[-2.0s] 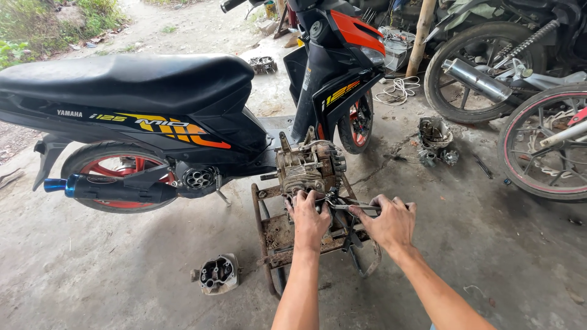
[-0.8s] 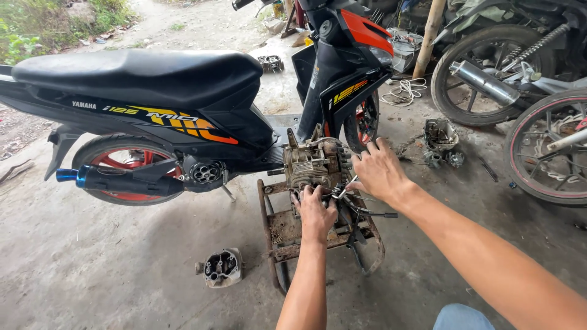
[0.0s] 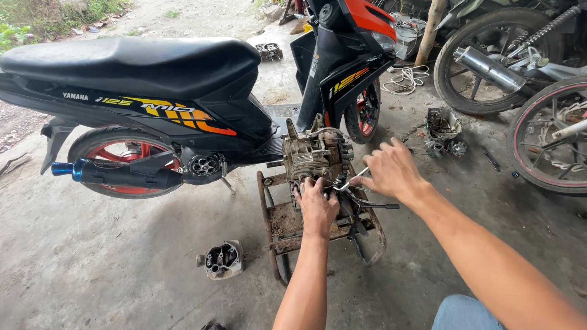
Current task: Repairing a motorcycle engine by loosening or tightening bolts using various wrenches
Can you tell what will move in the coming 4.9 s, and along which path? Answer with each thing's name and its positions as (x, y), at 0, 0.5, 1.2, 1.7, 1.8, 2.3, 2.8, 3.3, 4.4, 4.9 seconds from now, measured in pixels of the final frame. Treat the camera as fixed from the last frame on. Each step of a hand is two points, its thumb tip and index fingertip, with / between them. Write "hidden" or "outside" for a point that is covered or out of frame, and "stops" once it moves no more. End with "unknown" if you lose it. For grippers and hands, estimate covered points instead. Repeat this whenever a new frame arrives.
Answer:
silver offset ring wrench: (363, 171) (366, 174) (371, 183) (372, 190) (371, 191) (370, 192) (379, 189) (366, 175) (370, 177) (371, 181)
right hand: (353, 178)/(371, 164) (352, 182)/(374, 170) (355, 187)/(377, 183) (358, 191)/(378, 192) (357, 192)/(376, 193) (359, 194)/(376, 194) (366, 191)/(389, 190) (352, 183)/(376, 168) (354, 188)/(378, 178) (352, 187)/(375, 185)

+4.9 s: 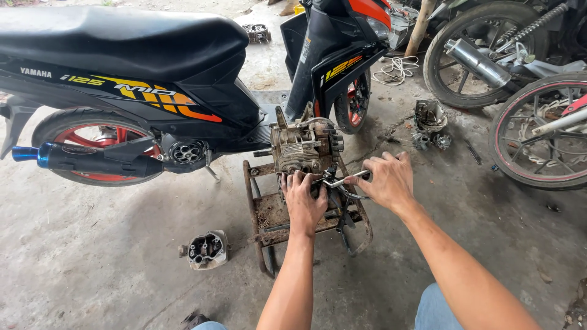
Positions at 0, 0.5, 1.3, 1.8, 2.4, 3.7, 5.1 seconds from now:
silver offset ring wrench: (361, 173) (361, 183) (363, 192) (378, 191) (362, 214) (364, 202) (348, 221)
left hand: (324, 187)/(321, 178) (326, 189)/(322, 180) (326, 189)/(321, 180) (317, 178)/(323, 176) (323, 211)/(320, 174) (313, 213)/(317, 175) (320, 215)/(317, 178)
right hand: (343, 179)/(365, 177) (349, 185)/(368, 186) (345, 190)/(361, 193) (360, 190)/(379, 192) (356, 215)/(369, 217) (352, 206)/(372, 202) (350, 220)/(365, 242)

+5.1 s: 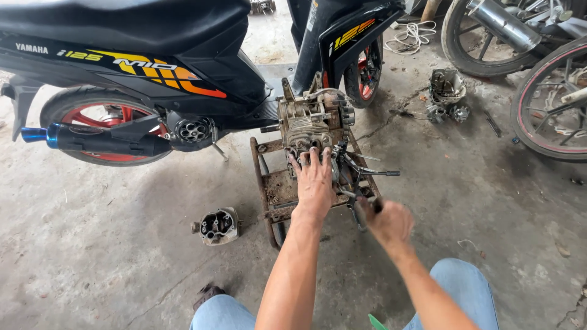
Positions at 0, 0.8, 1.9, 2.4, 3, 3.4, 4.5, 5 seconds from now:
silver offset ring wrench: (358, 197) (374, 186) hidden (344, 202) (368, 185) (372, 184) (347, 198) (338, 203)
right hand: (360, 197)/(375, 218) (363, 188)/(386, 187) (334, 213)/(316, 221) (345, 214)/(346, 236) (363, 191)/(382, 188) (359, 188)/(381, 185) (346, 200)/(353, 210) (340, 202)/(341, 212)

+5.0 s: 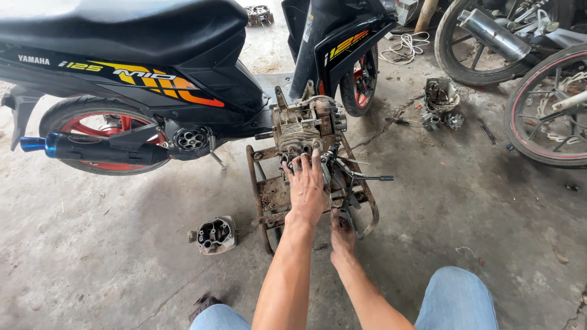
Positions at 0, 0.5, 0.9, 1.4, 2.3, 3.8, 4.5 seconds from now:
silver offset ring wrench: (332, 207) (337, 211) (364, 203) (368, 190) (356, 203) (365, 199) (364, 186)
left hand: (320, 189)/(313, 148) (317, 193)/(319, 152) (327, 196)/(317, 156) (321, 196)/(319, 158) (317, 201)/(320, 158) (316, 200)/(318, 158) (321, 200)/(318, 159)
right hand: (333, 207)/(336, 217) (341, 218)/(336, 235) (351, 202)/(369, 208) (354, 193)/(377, 193) (349, 203)/(370, 215) (349, 197)/(377, 211) (350, 191)/(374, 185)

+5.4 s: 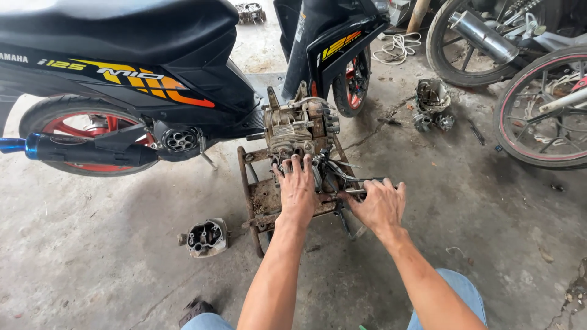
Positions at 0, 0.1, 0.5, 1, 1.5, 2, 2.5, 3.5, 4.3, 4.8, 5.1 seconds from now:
silver offset ring wrench: (356, 192) (356, 191) (354, 196) (357, 197) (354, 195) (352, 198) (343, 220) (355, 190) (354, 194) (357, 192) (362, 204)
left hand: (313, 200)/(305, 158) (311, 200)/(305, 158) (321, 195)/(306, 162) (339, 186)/(314, 153) (320, 169)/(306, 158) (322, 170)/(307, 160) (325, 170)/(311, 163) (330, 173)/(311, 162) (326, 171)/(309, 162) (327, 169)/(310, 163) (339, 174)/(309, 153)
right hand: (338, 193)/(363, 195) (340, 194)/(363, 195) (338, 198)/(361, 197) (338, 200)/(362, 198) (331, 197)/(358, 197) (332, 197)/(357, 196) (336, 215)/(350, 225) (345, 193)/(368, 191) (343, 197)/(365, 197) (342, 197)/(362, 199) (351, 207)/(371, 206)

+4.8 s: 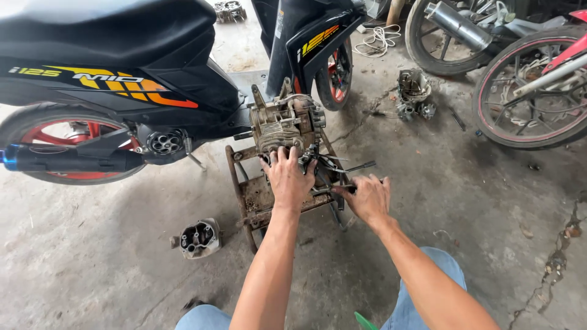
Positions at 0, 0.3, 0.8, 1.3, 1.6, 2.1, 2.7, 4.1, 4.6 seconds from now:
silver offset ring wrench: (345, 187) (351, 198) (318, 159) (289, 151) (284, 151) (275, 151) (279, 146) (276, 157) (280, 152)
left hand: (314, 166)/(297, 162) (326, 170)/(296, 152) (306, 187)/(252, 159) (309, 169)/(268, 161) (305, 168)/(269, 161) (271, 173)/(271, 162) (273, 171)/(271, 164) (274, 178)/(276, 172) (272, 173)/(275, 169)
right hand: (331, 193)/(351, 193) (340, 202)/(359, 200) (328, 155)/(332, 145) (293, 147)/(301, 135) (288, 147)/(295, 133) (277, 143)/(281, 130) (285, 141)/(290, 119) (274, 145)/(282, 132) (282, 143)/(291, 121)

